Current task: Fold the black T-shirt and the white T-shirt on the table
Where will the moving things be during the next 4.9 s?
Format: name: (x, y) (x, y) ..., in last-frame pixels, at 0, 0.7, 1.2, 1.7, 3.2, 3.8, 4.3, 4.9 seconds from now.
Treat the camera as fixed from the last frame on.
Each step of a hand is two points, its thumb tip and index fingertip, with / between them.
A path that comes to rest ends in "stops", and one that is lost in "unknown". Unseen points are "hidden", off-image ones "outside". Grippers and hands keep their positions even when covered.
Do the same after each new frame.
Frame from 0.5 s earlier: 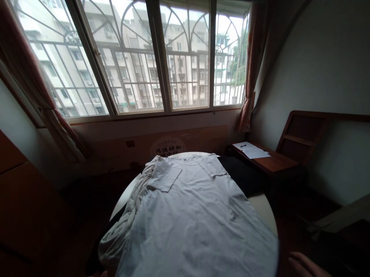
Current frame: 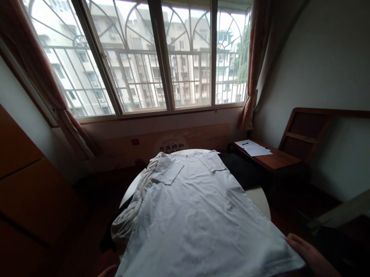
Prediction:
white T-shirt: (195, 208) (197, 203) (194, 194) (193, 190) (185, 186) stops
right hand: (284, 239)/(290, 251) (242, 175)/(240, 170) (218, 180)/(213, 179) (212, 170)/(213, 165) (199, 158)/(199, 156) (201, 154)/(197, 152) (211, 149)/(212, 149) (209, 148)/(210, 147)

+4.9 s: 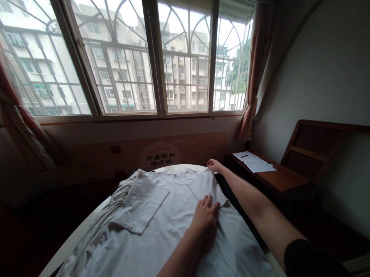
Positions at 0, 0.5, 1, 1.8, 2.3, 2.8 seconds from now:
white T-shirt: (166, 228) (168, 229) (173, 228) (174, 240) outside outside
left hand: (218, 213)/(220, 203) (218, 210)/(216, 197) (215, 178)/(216, 176) (218, 190)/(213, 177) outside unknown
right hand: (206, 167)/(207, 165) (224, 193)/(219, 178) (231, 201)/(225, 198) (243, 216)/(232, 206) outside unknown

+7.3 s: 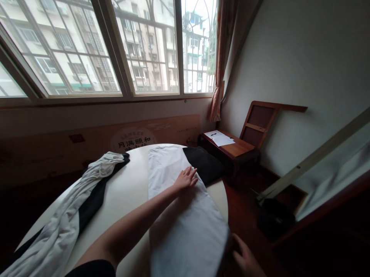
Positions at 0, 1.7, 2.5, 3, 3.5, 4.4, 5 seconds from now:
white T-shirt: (182, 206) (175, 210) (150, 225) (144, 229) (140, 232) (157, 205) (150, 206)
left hand: (197, 180)/(197, 171) outside outside unknown
right hand: (227, 248)/(224, 244) (238, 261)/(225, 225) outside/(207, 276) unknown

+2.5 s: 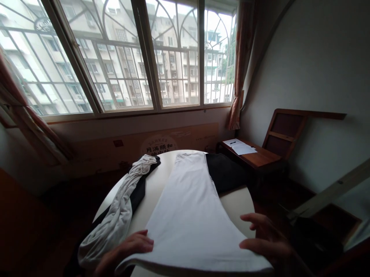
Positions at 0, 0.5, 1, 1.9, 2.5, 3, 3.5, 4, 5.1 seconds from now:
white T-shirt: (195, 204) (189, 209) (183, 213) (186, 200) (183, 198) (185, 196) (186, 204) (188, 207) (189, 214)

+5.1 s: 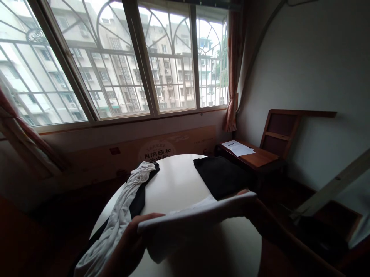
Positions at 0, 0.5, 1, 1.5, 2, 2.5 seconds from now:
white T-shirt: (194, 223) (229, 182) (220, 145) (223, 171) stops
left hand: (151, 226)/(159, 218) (195, 134)/(196, 142) (213, 147)/(212, 152) (214, 194)/(222, 190) (221, 220)/(229, 209) (190, 220)/(191, 226)

